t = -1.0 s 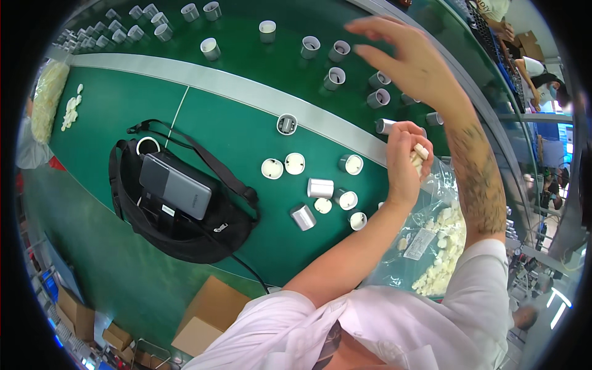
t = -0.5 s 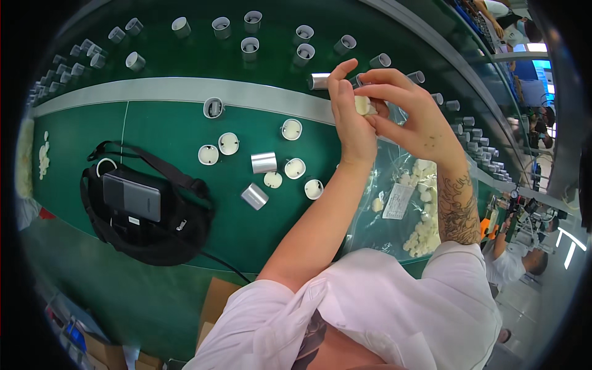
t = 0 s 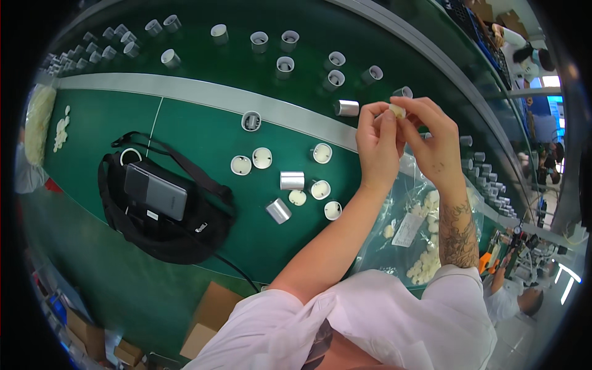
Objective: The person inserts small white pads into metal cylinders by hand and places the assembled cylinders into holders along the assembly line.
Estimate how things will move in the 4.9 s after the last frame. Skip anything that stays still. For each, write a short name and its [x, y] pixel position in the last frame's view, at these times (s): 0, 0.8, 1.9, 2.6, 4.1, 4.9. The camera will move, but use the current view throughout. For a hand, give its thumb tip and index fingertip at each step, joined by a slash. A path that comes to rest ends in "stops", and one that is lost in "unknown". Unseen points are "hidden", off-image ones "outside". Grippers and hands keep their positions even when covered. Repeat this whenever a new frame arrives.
small white pad: [397, 111] [277, 52] [267, 59] [271, 58] [276, 53] [315, 62]
left hand: [390, 111]/[393, 110] [404, 119]/[405, 117] [388, 118]/[394, 117] [388, 120]/[390, 111] [386, 115]/[392, 110] [444, 207]/[453, 175]
right hand: [404, 123]/[398, 101] [304, 58]/[297, 47] [291, 66]/[288, 60] [288, 67]/[284, 61] [292, 68]/[284, 61] [453, 179]/[446, 167]

